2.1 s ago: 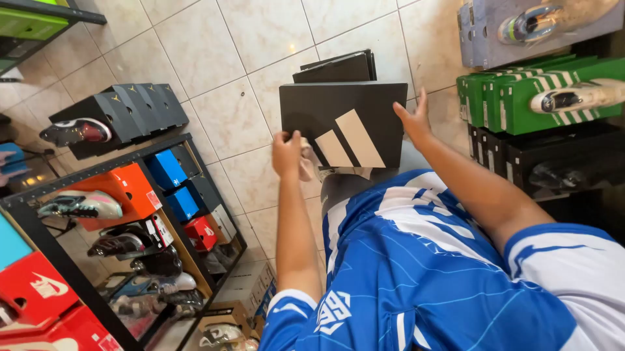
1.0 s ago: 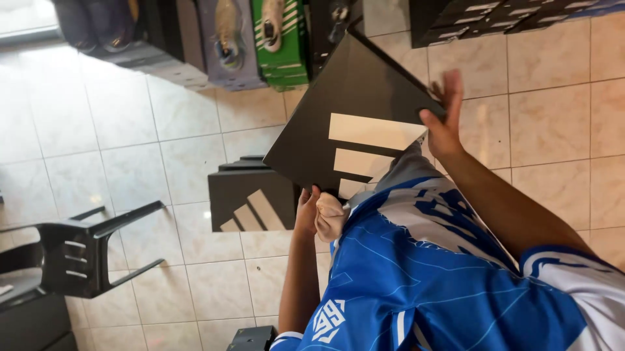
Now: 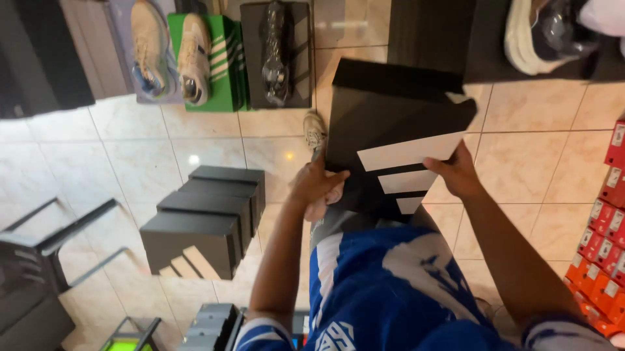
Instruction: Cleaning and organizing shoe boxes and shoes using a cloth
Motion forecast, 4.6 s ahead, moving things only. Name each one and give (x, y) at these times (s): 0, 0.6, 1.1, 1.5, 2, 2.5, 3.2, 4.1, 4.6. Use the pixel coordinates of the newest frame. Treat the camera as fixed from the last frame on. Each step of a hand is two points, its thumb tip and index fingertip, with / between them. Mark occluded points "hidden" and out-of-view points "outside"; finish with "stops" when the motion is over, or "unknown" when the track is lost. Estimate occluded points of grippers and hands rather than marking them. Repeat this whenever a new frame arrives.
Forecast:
black Adidas shoe box: (395, 141) (358, 94) (362, 90) (359, 77) (362, 76) (362, 59) stops
pale peach cloth: (323, 200) (334, 144) (336, 137) (346, 123) (359, 100) (350, 156) (203, 260) (161, 233) (160, 240)
left hand: (349, 176)/(327, 140) (341, 123)/(334, 120) (334, 113)/(323, 114) (340, 104)/(330, 103) (345, 86)/(330, 88) (324, 157)/(333, 148) (214, 279)/(208, 285) (182, 269)/(196, 267) (183, 267)/(197, 263)
right hand: (424, 165)/(438, 134) (377, 98)/(386, 90) (388, 106)/(399, 106) (383, 100)/(382, 102) (385, 82)/(386, 83) (348, 154)/(354, 141) (211, 270)/(194, 260) (155, 236)/(156, 234) (148, 246)/(156, 237)

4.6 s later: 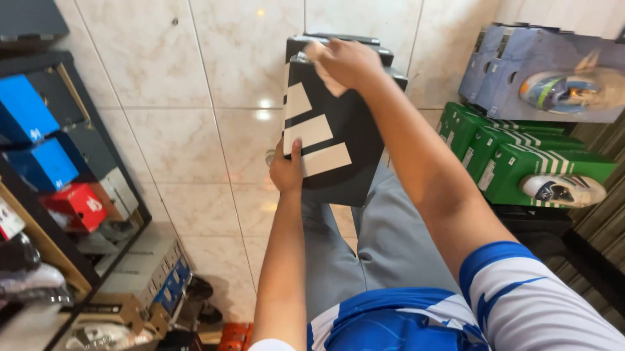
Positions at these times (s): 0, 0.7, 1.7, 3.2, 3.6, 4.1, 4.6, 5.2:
black Adidas shoe box: (337, 135) (335, 122) (340, 123) (331, 131) (368, 139) (363, 129) (364, 124) (332, 104)
pale peach cloth: (327, 68) (369, 191) (283, 216) (323, 203) (452, 107) (434, 98) (396, 202) (292, 153)
left hand: (299, 142)/(286, 138) (300, 136)/(288, 134) (286, 151)/(267, 128) (325, 193)/(337, 183) (459, 120)/(459, 84) (442, 118)/(437, 80) (399, 213)/(407, 212) (295, 138)/(271, 111)
right hand: (325, 53)/(333, 60) (377, 188)/(370, 185) (291, 199)/(285, 202) (424, 182)/(420, 133) (463, 203)/(441, 186) (452, 192)/(441, 188) (468, 190)/(453, 185) (350, 162)/(398, 141)

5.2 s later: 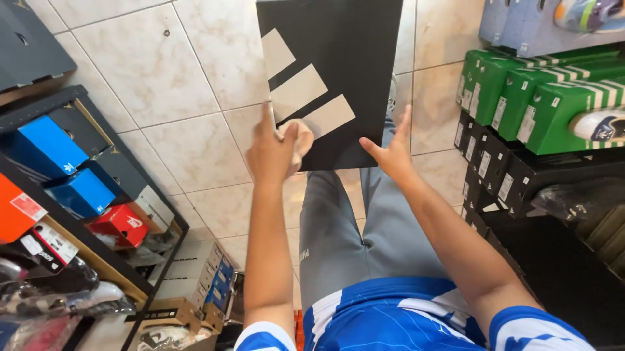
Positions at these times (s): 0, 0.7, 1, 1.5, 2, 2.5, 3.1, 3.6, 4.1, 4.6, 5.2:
black Adidas shoe box: (330, 80) (351, 80) (357, 89) (414, 202) outside (507, 282) (533, 242) (530, 212) (538, 211) (543, 211) (533, 217)
pale peach cloth: (297, 141) (282, 126) (285, 151) (285, 196) (405, 284) (366, 231) (412, 227) (458, 208) (474, 205) (475, 204) (461, 216)
left hand: (296, 126)/(266, 103) (281, 101)/(263, 105) (287, 123)/(272, 121) (291, 178)/(281, 161) (419, 273)/(409, 263) (364, 226)/(368, 219) (416, 218)/(406, 219) (466, 198)/(463, 191) (488, 193)/(473, 172) (489, 192)/(472, 171) (469, 200)/(461, 202)
right hand: (360, 139)/(410, 105) (416, 90)/(442, 70) (408, 101)/(419, 80) (456, 197)/(459, 187) (518, 348)/(520, 332) (488, 297)/(488, 288) (498, 244)/(498, 240) (472, 209)/(457, 214) (471, 209)/(465, 213) (482, 210)/(478, 212) (467, 225)/(458, 218)

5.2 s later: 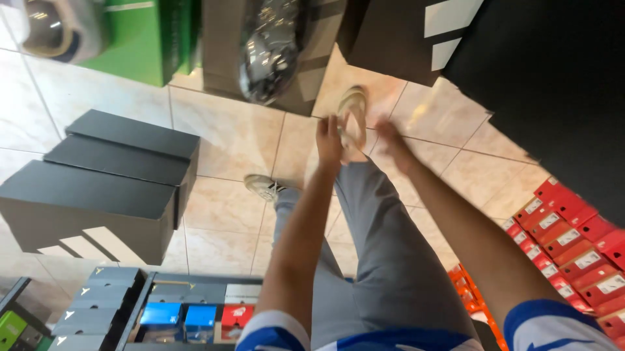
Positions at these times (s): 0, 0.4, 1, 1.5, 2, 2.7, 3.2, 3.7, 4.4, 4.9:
black Adidas shoe box: (90, 213) (90, 213) (99, 210) (80, 212) (81, 204) (72, 207) (73, 197) (77, 206) (78, 196) (83, 189)
pale peach cloth: (352, 135) (290, 194) (51, 236) (76, 169) (61, 237) (58, 226) (96, 257) (70, 121) (113, 241) (119, 258)
left hand: (331, 115)/(336, 120) (268, 201)/(280, 193) (133, 248)/(137, 243) (125, 254)/(132, 248) (134, 252)/(163, 244) (127, 252)/(148, 239) (133, 247)/(158, 237) (128, 252)/(146, 245) (135, 248)/(152, 244) (150, 245)/(158, 238)
right hand: (381, 126)/(381, 120) (291, 207)/(292, 196) (102, 251)/(57, 244) (120, 177)/(82, 181) (85, 244)/(66, 240) (38, 232)/(62, 218) (97, 259)/(95, 254) (54, 112)/(70, 109) (114, 232)/(106, 244) (127, 253)/(119, 266)

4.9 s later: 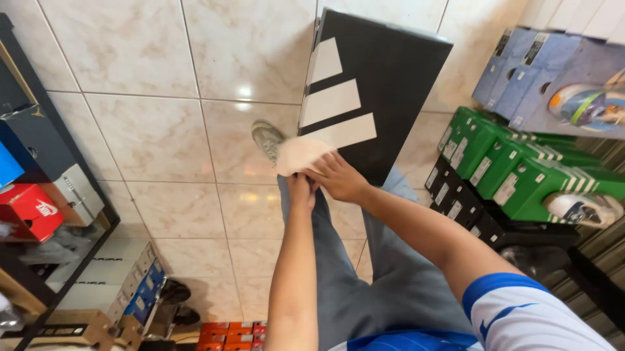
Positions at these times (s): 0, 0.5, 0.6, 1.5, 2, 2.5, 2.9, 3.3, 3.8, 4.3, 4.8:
black Adidas shoe box: (369, 98) (365, 97) (365, 101) (345, 92) (330, 101) (340, 104) (350, 101) (413, 104) (415, 98) (410, 106) (402, 88)
pale peach cloth: (303, 155) (406, 19) (348, 73) (392, 161) (266, 163) (266, 150) (284, 150) (477, 82) (493, 126) (471, 145) (467, 128)
left hand: (299, 164)/(295, 160) (300, 161)/(298, 153) (298, 158)/(292, 154) (303, 157)/(290, 138) (295, 175)/(278, 156) (265, 136)/(250, 136) (282, 128)/(295, 126) (491, 114)/(489, 72) (497, 150)/(501, 120) (465, 168)/(481, 144) (470, 172)/(491, 138)
right hand: (325, 173)/(303, 165) (385, 76)/(391, 46) (352, 125)/(347, 101) (400, 154)/(391, 146) (305, 176)/(292, 172) (379, 143)/(390, 135) (405, 132)/(406, 114) (457, 192)/(472, 146) (487, 173)/(480, 134) (489, 178)/(490, 147) (475, 172)/(482, 135)

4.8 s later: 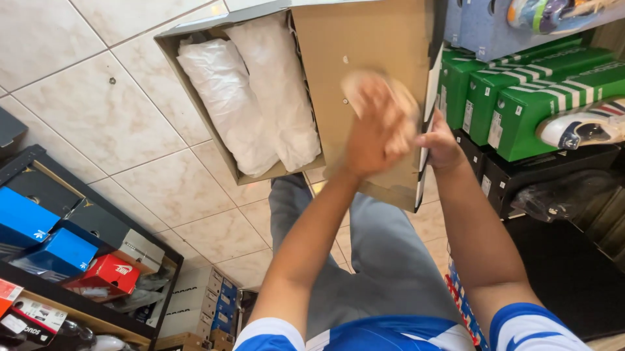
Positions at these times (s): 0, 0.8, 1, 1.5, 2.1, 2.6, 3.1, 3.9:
black Adidas shoe box: (308, 93) (303, 119) (236, 149) (257, 116) (240, 113) (271, 88) (272, 89) (289, 104)
pale peach cloth: (384, 105) (313, 169) (208, 202) (240, 183) (174, 143) (210, 177) (203, 166) (235, 172)
left hand: (407, 147)/(408, 108) (323, 186)/(314, 167) (214, 200)/(208, 192) (236, 165)/(227, 150) (165, 128)/(148, 110) (204, 162)/(202, 154) (206, 150)/(198, 143) (244, 156)/(236, 144)
right hand: (416, 143)/(414, 99) (391, 161)/(395, 112) (283, 191)/(274, 145) (304, 147)/(316, 114) (325, 114)/(306, 73) (342, 96)/(343, 84) (346, 97)/(349, 89) (352, 95)/(356, 87)

